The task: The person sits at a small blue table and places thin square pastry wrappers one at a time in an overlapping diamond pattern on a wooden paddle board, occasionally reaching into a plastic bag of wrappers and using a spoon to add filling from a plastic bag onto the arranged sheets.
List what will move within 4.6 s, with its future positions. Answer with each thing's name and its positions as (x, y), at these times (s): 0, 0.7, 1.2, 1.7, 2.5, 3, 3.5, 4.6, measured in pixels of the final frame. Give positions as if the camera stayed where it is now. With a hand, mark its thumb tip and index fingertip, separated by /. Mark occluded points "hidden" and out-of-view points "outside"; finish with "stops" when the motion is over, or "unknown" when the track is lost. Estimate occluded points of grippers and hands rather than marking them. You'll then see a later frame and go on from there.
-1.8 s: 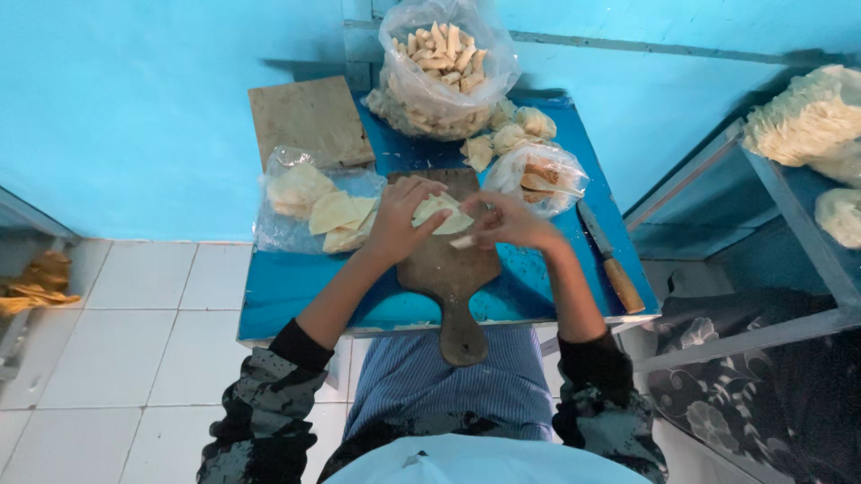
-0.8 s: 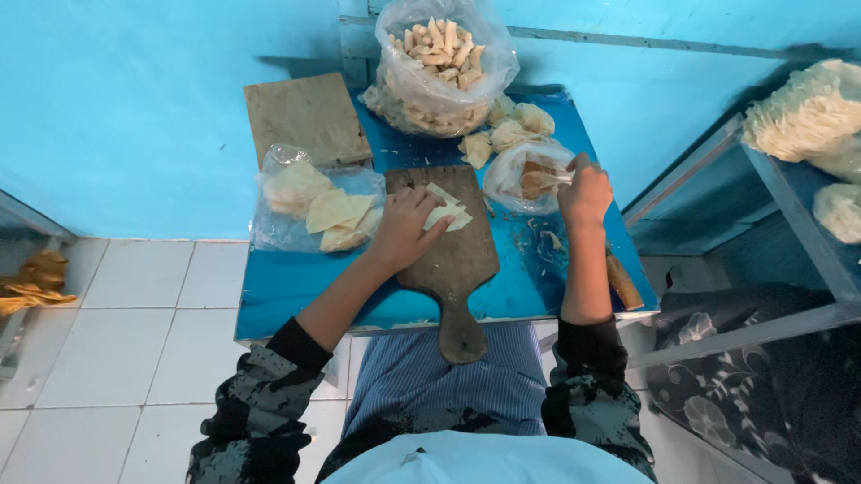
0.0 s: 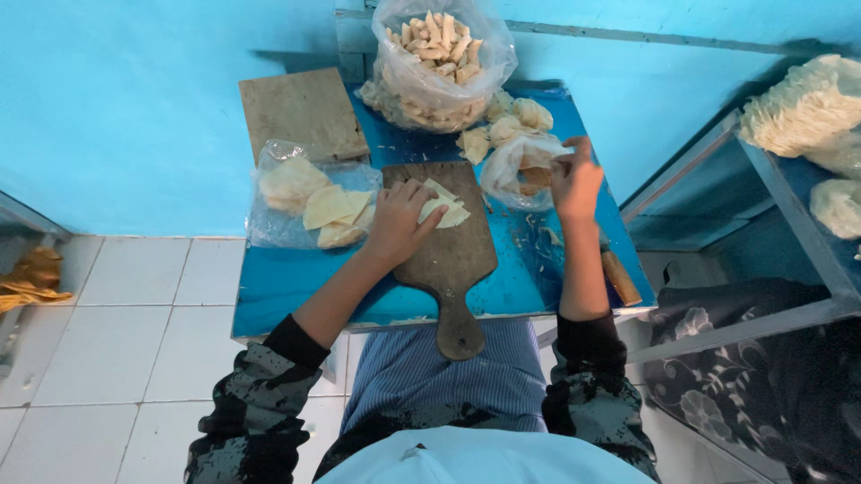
small pale plastic spoon: (549, 160) (553, 168) (553, 185) (554, 185) (562, 171) (462, 199) (459, 197) (548, 177)
left hand: (443, 212)/(434, 200) (426, 210)/(413, 194) (427, 227)/(407, 200) (422, 221)/(414, 205) (417, 221)/(407, 202) (422, 209)/(419, 197) (427, 207)/(422, 194) (441, 221)/(435, 216)
right hand: (558, 161)/(565, 139) (575, 158)/(597, 143) (585, 164)/(606, 147) (589, 162)/(611, 144) (594, 157)/(617, 143) (492, 191)/(507, 173) (501, 198)/(508, 197) (470, 215)/(476, 171)

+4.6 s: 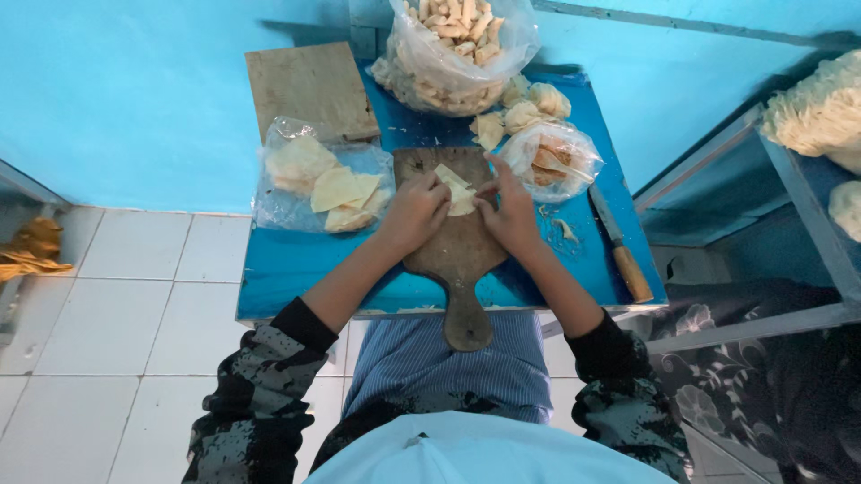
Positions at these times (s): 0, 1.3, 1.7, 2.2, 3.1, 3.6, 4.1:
thin pale pastry wrapper: (456, 192) (451, 187) (447, 183) (447, 180) (444, 182) stops
left hand: (448, 206)/(443, 201) (443, 213)/(441, 203) (445, 210)/(441, 202) (438, 197)/(441, 196) (442, 201)/(436, 196) (430, 193)/(432, 191) (432, 196)/(433, 189)
right hand: (478, 202)/(487, 157) (462, 203)/(466, 169) (457, 209)/(455, 177) (454, 205)/(455, 169) (456, 199)/(450, 162) (455, 193)/(450, 155) (453, 193)/(445, 155)

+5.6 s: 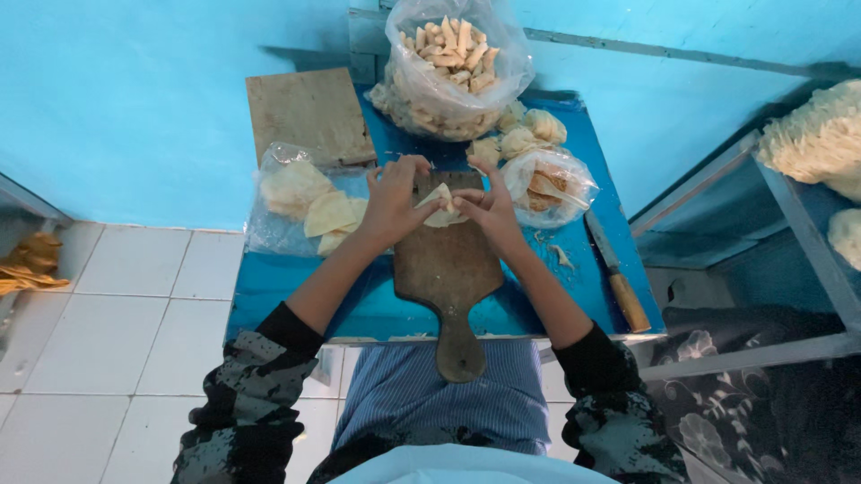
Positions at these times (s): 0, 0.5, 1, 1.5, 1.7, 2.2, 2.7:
thin pale pastry wrapper: (445, 203) (462, 231) hidden hidden hidden hidden hidden
left hand: (441, 205)/(425, 168) (433, 179)/(411, 147) (429, 180)/(413, 157) (433, 227)/(415, 197) (428, 225)/(414, 201) (423, 219)/(411, 198) (420, 217)/(408, 198)
right hand: (453, 201)/(470, 156) (469, 230)/(460, 173) (538, 139)/(573, 97) (573, 193)/(577, 169) (585, 180)/(589, 154) (568, 176)/(594, 152) (589, 181)/(620, 158)

